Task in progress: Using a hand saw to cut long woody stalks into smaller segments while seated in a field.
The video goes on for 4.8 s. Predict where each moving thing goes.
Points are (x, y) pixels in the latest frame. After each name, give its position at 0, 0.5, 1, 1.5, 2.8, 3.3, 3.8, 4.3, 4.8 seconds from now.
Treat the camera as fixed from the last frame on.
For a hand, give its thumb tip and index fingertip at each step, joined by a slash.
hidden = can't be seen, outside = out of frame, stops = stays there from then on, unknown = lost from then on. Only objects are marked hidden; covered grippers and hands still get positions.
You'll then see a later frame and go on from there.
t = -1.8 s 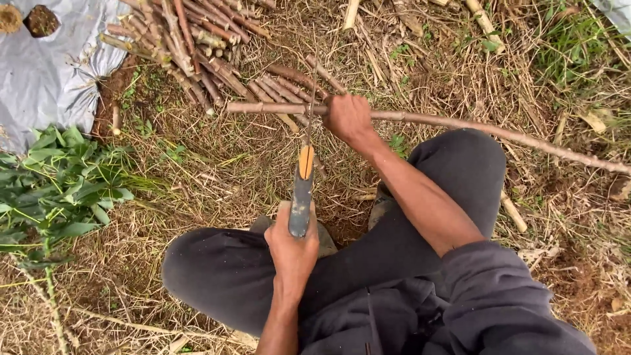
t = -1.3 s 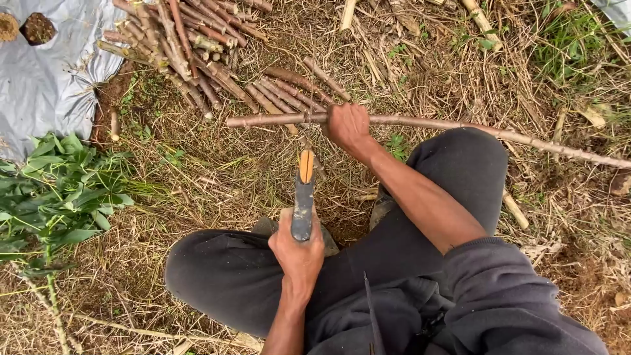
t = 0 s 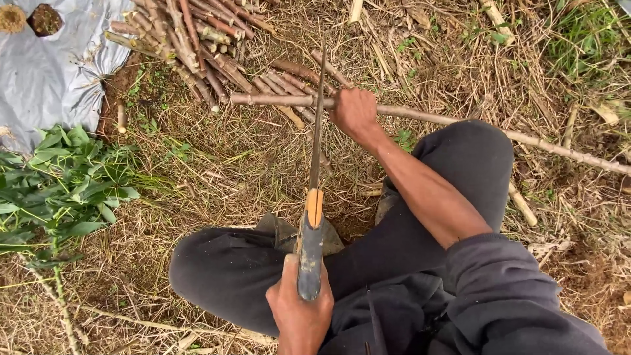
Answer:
hand saw with orange and grey handle: (314, 195) (250, 142) (206, 110) (184, 97) (219, 92) (304, 120) (328, 145) (331, 150) (337, 155)
long woody stalk: (432, 118) (473, 118) (466, 177) (476, 171) (488, 155) (474, 134) (463, 130) (453, 124) (447, 123)
short cut stalk segment: hidden (282, 174) (282, 174) (294, 185) (329, 164) stops
left hand: (320, 266)/(312, 272) (259, 197)/(250, 203) (209, 174)/(202, 180) (217, 154)/(212, 161) (244, 155)/(238, 157) (295, 181)/(288, 181) (320, 194)/(312, 190) (327, 206)/(320, 205) (356, 214)/(346, 216)
right hand: (333, 93)/(342, 110) (331, 96)/(332, 95) (304, 169)/(298, 164) (322, 152)/(313, 150) (368, 132)/(375, 129) (355, 118)/(358, 112) (352, 111)/(352, 103) (337, 99)/(339, 102) (334, 103)/(338, 88)

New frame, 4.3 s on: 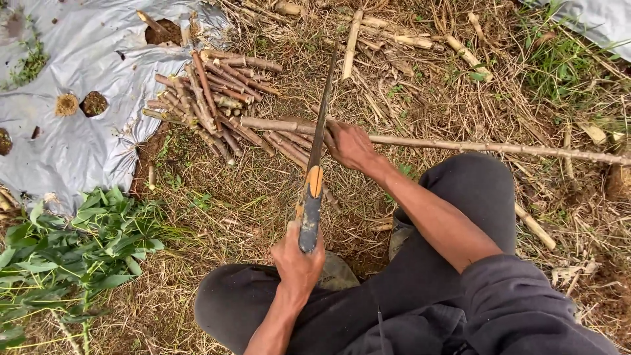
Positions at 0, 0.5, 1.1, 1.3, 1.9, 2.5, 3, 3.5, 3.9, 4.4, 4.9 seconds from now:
hand saw with orange and grey handle: (314, 173) (322, 178) (317, 177) (318, 176) (316, 179) (310, 180) (308, 188) (305, 194) (305, 211) (295, 188) (303, 212)
long woody stalk: (437, 144) (433, 144) (431, 145) (430, 145) (430, 144) (427, 151) (429, 153) (419, 157) (422, 155) (418, 166) (425, 151)
left hand: (315, 227)/(306, 224) (344, 234)/(335, 236) (345, 235)/(335, 231) (345, 239)/(334, 225) (341, 236)/(334, 242) (321, 228)/(318, 226) (320, 232)/(314, 253) (317, 243)/(312, 253) (315, 270)/(303, 284) (297, 234)/(292, 233) (309, 265)/(304, 274)
right hand: (324, 130)/(328, 133) (325, 135)/(328, 122) (323, 134)/(331, 139) (314, 133)/(333, 141) (336, 136)/(331, 127) (329, 151)/(334, 147) (336, 144)/(339, 152) (327, 148)/(332, 159) (338, 140)/(338, 150) (323, 161)/(325, 160) (330, 132)/(336, 144)

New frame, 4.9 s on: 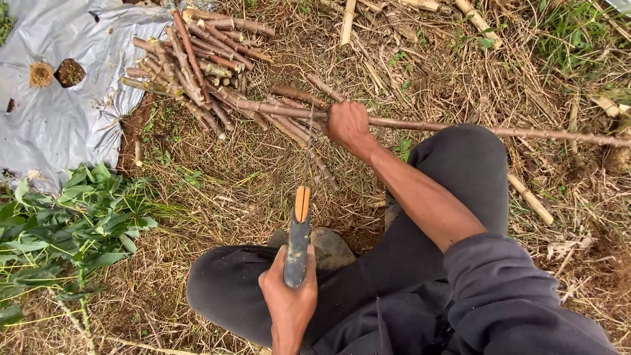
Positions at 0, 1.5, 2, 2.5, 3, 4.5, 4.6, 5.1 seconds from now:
hand saw with orange and grey handle: (303, 200) (307, 199) (295, 177) (311, 170) (310, 182) (314, 186) (314, 185) (312, 190)
long woody stalk: (432, 126) (431, 129) (428, 131) (424, 128) (422, 130) (421, 138) (419, 140) (422, 134)
left hand: (311, 255)/(306, 264) (318, 252)/(313, 243) (303, 224)/(299, 229) (342, 228)/(322, 218) (327, 241)/(316, 230) (323, 259)/(310, 239) (323, 256)/(310, 238) (320, 258)/(309, 251)
right hand: (330, 106)/(336, 120) (326, 122)/(334, 129) (320, 134)/(320, 114) (323, 125)/(321, 127) (321, 108)/(324, 116) (332, 120)/(332, 123) (328, 122)/(329, 123) (336, 122)/(335, 120)

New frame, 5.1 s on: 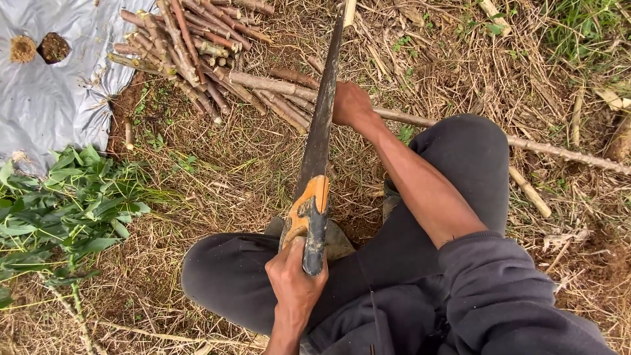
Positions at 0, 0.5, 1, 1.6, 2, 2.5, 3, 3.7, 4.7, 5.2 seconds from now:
hand saw with orange and grey handle: (314, 179) (307, 166) (307, 170) (322, 139) (320, 142) (314, 166) (308, 175) (317, 160) (320, 146) (317, 144)
long woody stalk: (427, 122) (416, 132) (414, 130) (425, 131) (445, 135) (433, 138) (417, 142) (429, 155) (432, 148) (434, 150)
left hand: (320, 249)/(310, 241) (316, 228)/(303, 212) (315, 237)/(300, 217) (325, 201)/(311, 188) (324, 186)/(319, 199) (318, 216)/(316, 225) (313, 231)/(310, 236) (318, 213)/(312, 209) (322, 202)/(321, 206) (320, 200)/(319, 202)
right hand: (339, 108)/(338, 106) (334, 108)/(332, 119) (321, 115)/(326, 124) (342, 106)/(338, 111) (345, 124)/(347, 121) (330, 99)/(339, 118) (323, 108)/(332, 127) (324, 125)/(331, 143) (332, 117)/(336, 132) (327, 117)/(337, 133)

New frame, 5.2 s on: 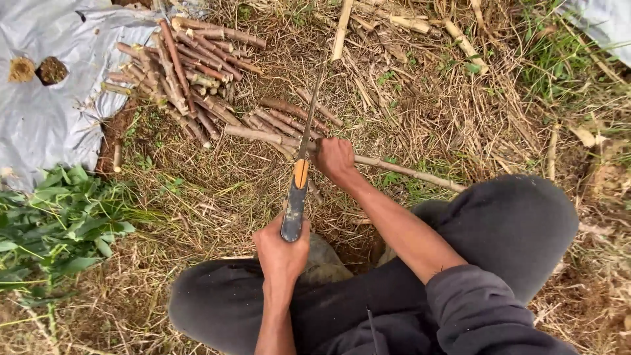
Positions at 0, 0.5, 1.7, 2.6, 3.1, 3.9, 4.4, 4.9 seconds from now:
hand saw with orange and grey handle: (302, 169) (304, 163) (310, 169) (312, 188) (312, 195) (317, 177) (314, 191) (317, 189)
long woody stalk: (419, 175) (435, 122) (426, 135) (432, 141) (436, 141) (431, 141) (429, 130) (439, 138)
left hand: (304, 223)/(303, 226) (311, 216)/(309, 225) (318, 221)/(315, 227) (321, 247)/(316, 240) (316, 258)/(309, 239) (324, 234)/(319, 244) (318, 253)/(314, 254) (321, 252)/(317, 249)
right hand: (315, 141)/(325, 157) (336, 129)/(343, 132) (331, 134)/(335, 138) (335, 122)/(339, 134) (339, 117)/(344, 127) (349, 121)/(347, 127) (354, 102)/(354, 113) (349, 113)/(351, 125)

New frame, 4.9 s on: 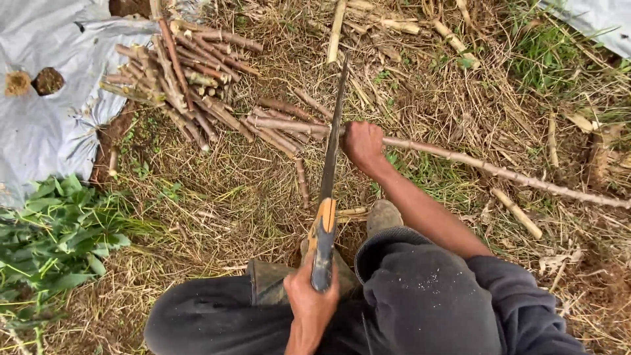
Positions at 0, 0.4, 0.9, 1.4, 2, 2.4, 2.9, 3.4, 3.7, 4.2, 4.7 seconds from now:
hand saw with orange and grey handle: (325, 202) (326, 195) (327, 188) (326, 187) (330, 196) (329, 172) (328, 172) (322, 174) (318, 176) (292, 186) (303, 192)
long woody stalk: (441, 152) (444, 163) (452, 166) (454, 169) (458, 154) (452, 155) (449, 162) (447, 161) (448, 163) (476, 162) (478, 175)
left hand: (330, 265)/(326, 262) (333, 254)/(325, 240) (335, 243)/(333, 239) (337, 243)/(325, 230) (339, 255)/(335, 261) (335, 229)/(329, 224) (335, 226)/(330, 215) (327, 225)/(325, 233) (325, 221)/(324, 226) (309, 232)/(311, 242) (316, 236)/(317, 247)
right hand: (353, 127)/(354, 138) (349, 134)/(351, 142) (345, 139)/(348, 147) (347, 136)/(347, 144) (354, 122)/(359, 136) (349, 127)/(351, 138) (349, 137)/(349, 147) (347, 143)/(343, 148) (339, 146)/(336, 152) (350, 138)/(349, 130) (378, 163)/(384, 152)

